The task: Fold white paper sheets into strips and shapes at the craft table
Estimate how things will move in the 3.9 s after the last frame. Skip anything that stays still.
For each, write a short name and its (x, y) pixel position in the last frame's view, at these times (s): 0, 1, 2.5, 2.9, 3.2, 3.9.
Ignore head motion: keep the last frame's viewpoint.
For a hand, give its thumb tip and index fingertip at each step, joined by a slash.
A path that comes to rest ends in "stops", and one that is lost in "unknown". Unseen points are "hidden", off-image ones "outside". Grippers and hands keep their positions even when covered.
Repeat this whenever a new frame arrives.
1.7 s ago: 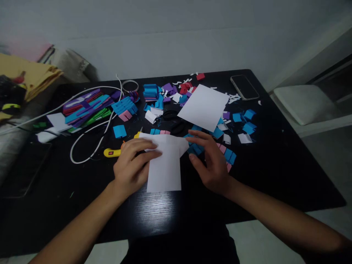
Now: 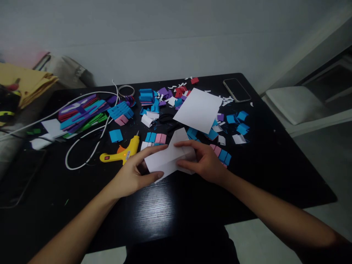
white folded paper sheet: (169, 158) (173, 162) (172, 170) (167, 174) (167, 174) (170, 175)
left hand: (163, 172)/(166, 147) (162, 173)/(165, 158) (163, 180)/(170, 156) (165, 175)/(167, 159) (164, 176)/(164, 164) (161, 170)/(168, 158)
right hand: (177, 163)/(174, 146) (183, 157)/(175, 144) (180, 160)/(177, 157) (175, 173)/(174, 160) (175, 170)/(174, 160) (175, 168)/(177, 160)

